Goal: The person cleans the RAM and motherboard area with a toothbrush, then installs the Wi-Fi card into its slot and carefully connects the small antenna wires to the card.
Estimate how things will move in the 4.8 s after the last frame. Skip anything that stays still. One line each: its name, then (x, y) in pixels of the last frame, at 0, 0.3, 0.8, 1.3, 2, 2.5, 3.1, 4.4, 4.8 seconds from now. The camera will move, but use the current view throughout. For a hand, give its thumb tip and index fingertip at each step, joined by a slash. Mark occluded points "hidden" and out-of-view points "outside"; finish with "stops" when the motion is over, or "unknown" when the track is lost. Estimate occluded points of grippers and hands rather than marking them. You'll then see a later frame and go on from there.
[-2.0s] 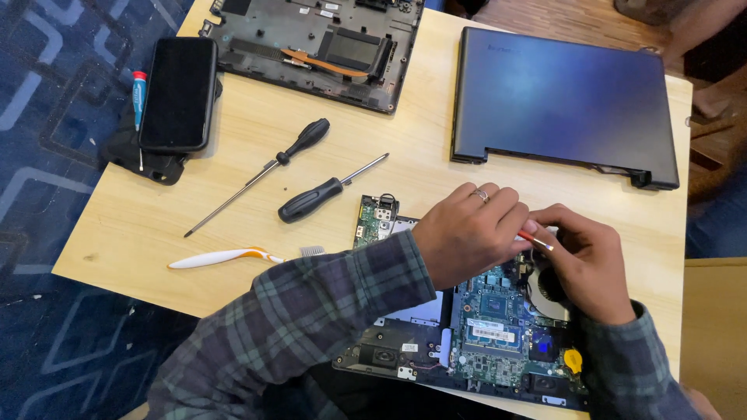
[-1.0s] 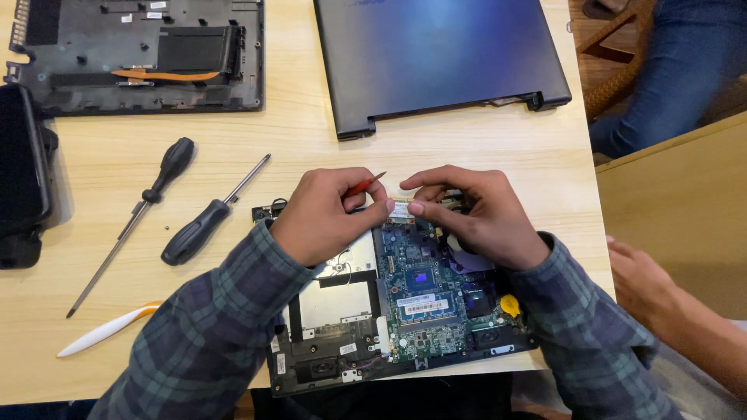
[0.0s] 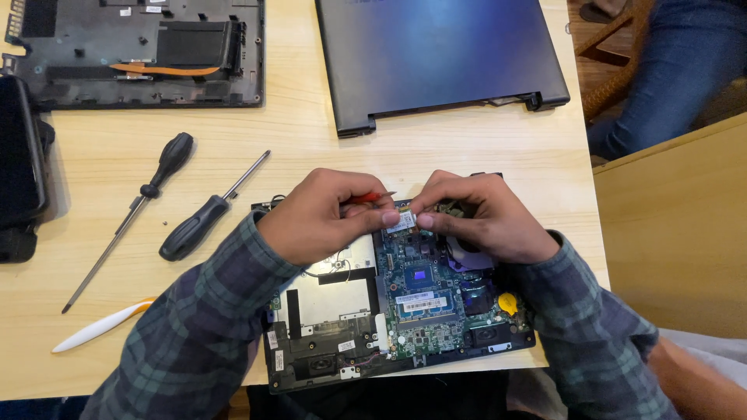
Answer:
red metal-tipped pry tool: (368, 197) (367, 199) (366, 200) (366, 202) (369, 206) (389, 215) (402, 227) (388, 210) (392, 213)
small Wi-Fi card with white label: (402, 222) (398, 222) (397, 224) (394, 224) (398, 227) (407, 245) stops
left hand: (392, 220)/(393, 225) (392, 220)/(390, 223) (391, 220)/(388, 224) (387, 219)/(384, 223) (386, 208)/(386, 219) (399, 216)/(393, 220) (400, 228)/(399, 229) (408, 217)/(427, 186) (407, 212)/(428, 193)
right hand: (419, 224)/(408, 215) (415, 219)/(405, 219) (415, 222)/(405, 222) (412, 227)/(404, 223) (411, 215)/(404, 214) (407, 228)/(407, 209) (404, 230)/(405, 231) (401, 222)/(426, 228) (406, 223)/(424, 237)

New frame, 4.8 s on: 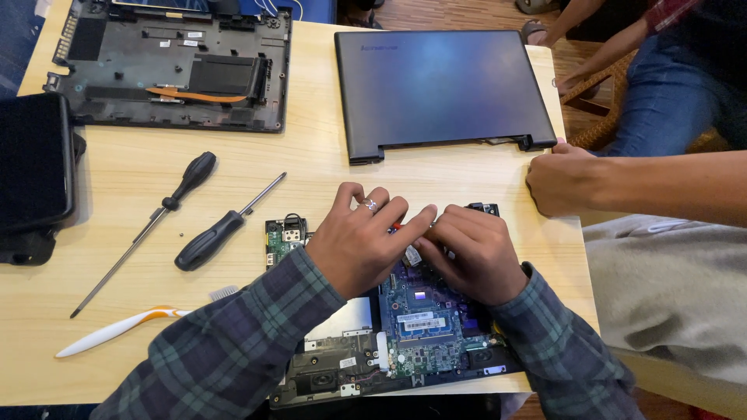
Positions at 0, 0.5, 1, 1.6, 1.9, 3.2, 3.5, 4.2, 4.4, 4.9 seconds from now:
red metal-tipped pry tool: (398, 226) (371, 190) (382, 192) (424, 213) (430, 224) (443, 218) (445, 212) (417, 192) (419, 192) (412, 198)
left hand: (411, 227)/(432, 209) (368, 216)/(416, 174) (389, 212)/(412, 160) (431, 271)/(458, 195) (447, 276)/(478, 224) (405, 229)/(443, 185) (406, 222)/(431, 200) (378, 200)/(392, 186) (383, 198)/(389, 187) (382, 198)/(387, 190)
right hand: (412, 235)/(427, 249) (419, 220)/(419, 220) (418, 224)/(417, 219) (432, 213)/(431, 210) (439, 222)/(434, 221) (453, 216)/(443, 212) (460, 207)/(449, 206) (440, 192)/(444, 195) (441, 193)/(447, 193) (436, 201)/(438, 204)

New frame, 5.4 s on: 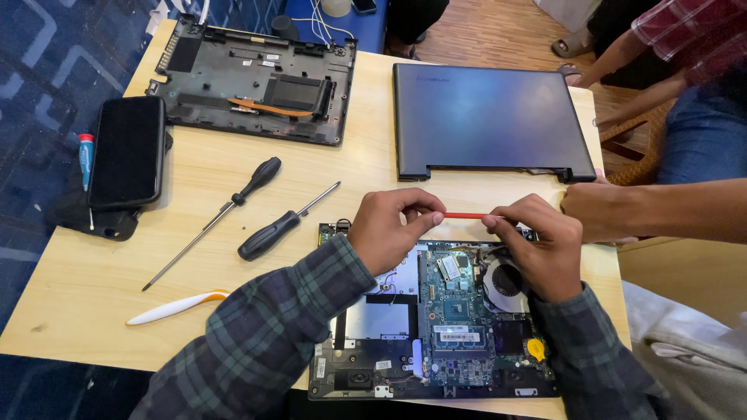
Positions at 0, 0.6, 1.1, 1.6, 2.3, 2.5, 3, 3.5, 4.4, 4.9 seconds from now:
small Wi-Fi card with white label: (448, 267) (448, 267) (448, 267) (448, 267) (448, 267) (448, 267) (448, 267) (448, 267) (472, 249) (476, 249)
orange and white toothbrush: (189, 302) (189, 302) (189, 302) (189, 302) (189, 302) (216, 284) (214, 279) (201, 277) (368, 263) (371, 275)
left hand: (437, 215)/(441, 209) (429, 218)/(431, 214) (430, 223)/(426, 216) (405, 234)/(404, 230) (294, 294)/(294, 285) (249, 276)/(247, 268) (250, 283)/(256, 276) (221, 286)/(229, 272) (361, 271)/(380, 258) (375, 268)/(389, 265)
right hand: (484, 215)/(488, 219) (482, 221)/(482, 214) (484, 219)/(483, 212) (484, 223)/(484, 215) (492, 214)/(490, 209) (484, 231)/(484, 224) (465, 252)/(463, 238) (491, 253)/(471, 244) (473, 249)/(480, 238) (477, 244)/(467, 232)

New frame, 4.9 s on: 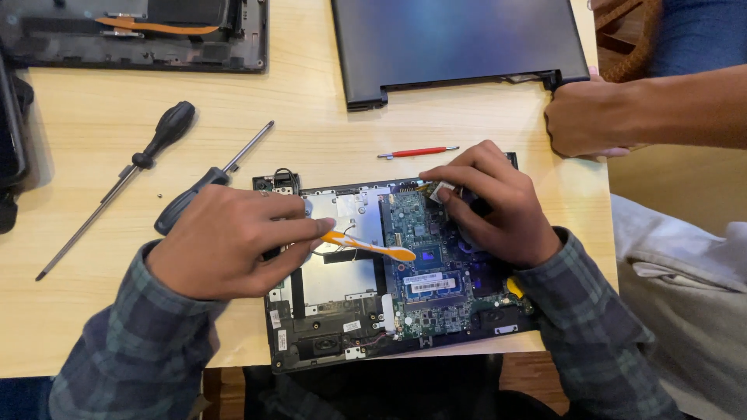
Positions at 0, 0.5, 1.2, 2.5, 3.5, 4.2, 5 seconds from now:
small Wi-Fi card with white label: (441, 192) (422, 199) hidden hidden (378, 220) (364, 225) (372, 224)
orange and white toothbrush: (323, 236) (307, 175) (327, 188) (311, 200) (357, 271) (344, 254) (345, 273)
left hand: (316, 236)/(335, 228) (293, 181)/(303, 168) (326, 194)/(324, 183) (314, 216)/(316, 192) (340, 249)/(349, 230) (335, 255)/(333, 223) (335, 234)/(343, 229)
right hand: (440, 188)/(427, 174) (420, 199)/(413, 174) (407, 209)/(400, 192) (364, 216)/(368, 202) (363, 233)/(362, 222) (368, 231)/(358, 185) (377, 227)/(369, 203)

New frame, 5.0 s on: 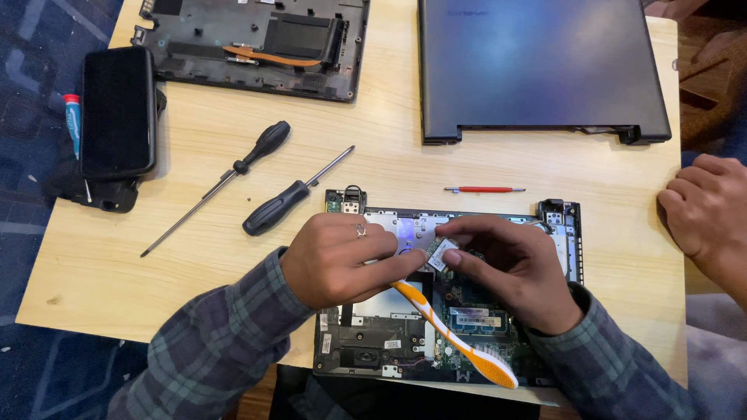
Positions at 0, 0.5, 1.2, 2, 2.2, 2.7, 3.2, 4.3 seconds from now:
small Wi-Fi card with white label: (442, 254) (438, 257) (434, 272) (439, 272) (440, 271) (442, 271) (439, 271) (440, 282)
orange and white toothbrush: (414, 297) (413, 301) (419, 295) (419, 299) (419, 299) (422, 299) (420, 300) (417, 319)
left hand: (412, 260)/(419, 256) (417, 272)/(416, 260) (421, 254)/(424, 255) (427, 247)/(421, 261) (426, 246)/(418, 261) (426, 244)/(417, 261) (425, 245)/(419, 263) (427, 260)/(425, 280)
right hand: (447, 259)/(442, 234) (446, 260)/(440, 233) (445, 277)/(441, 235) (448, 272)/(444, 234) (446, 273)/(444, 236) (448, 271)/(447, 234) (448, 272)/(444, 237) (448, 284)/(458, 257)

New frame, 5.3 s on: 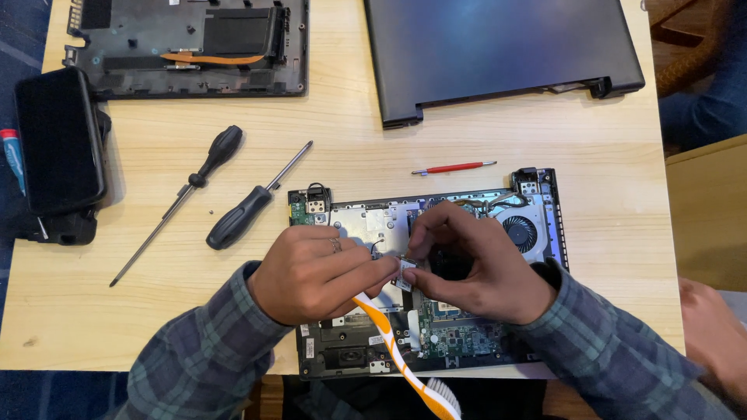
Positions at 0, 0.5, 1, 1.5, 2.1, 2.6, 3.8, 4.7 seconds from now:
small Wi-Fi card with white label: (404, 274) (404, 280) (409, 286) (409, 287) (409, 283) (407, 286) (431, 199) (390, 117)
orange and white toothbrush: (379, 321) (378, 318) (373, 325) (372, 331) (372, 328) (376, 325) (358, 318) (355, 327)
left hand: (391, 272)/(396, 264) (388, 268)/(395, 262) (390, 279)/(399, 270) (383, 290)/(399, 274) (378, 275)/(398, 273) (383, 280)/(392, 279) (360, 279)/(370, 263) (357, 296)/(365, 283)
right hand: (408, 274)/(409, 242) (411, 276)/(408, 248) (416, 279)/(411, 249) (416, 279)/(410, 252) (419, 277)/(416, 250) (413, 280)/(409, 254) (441, 202)/(432, 173) (400, 114)/(393, 100)

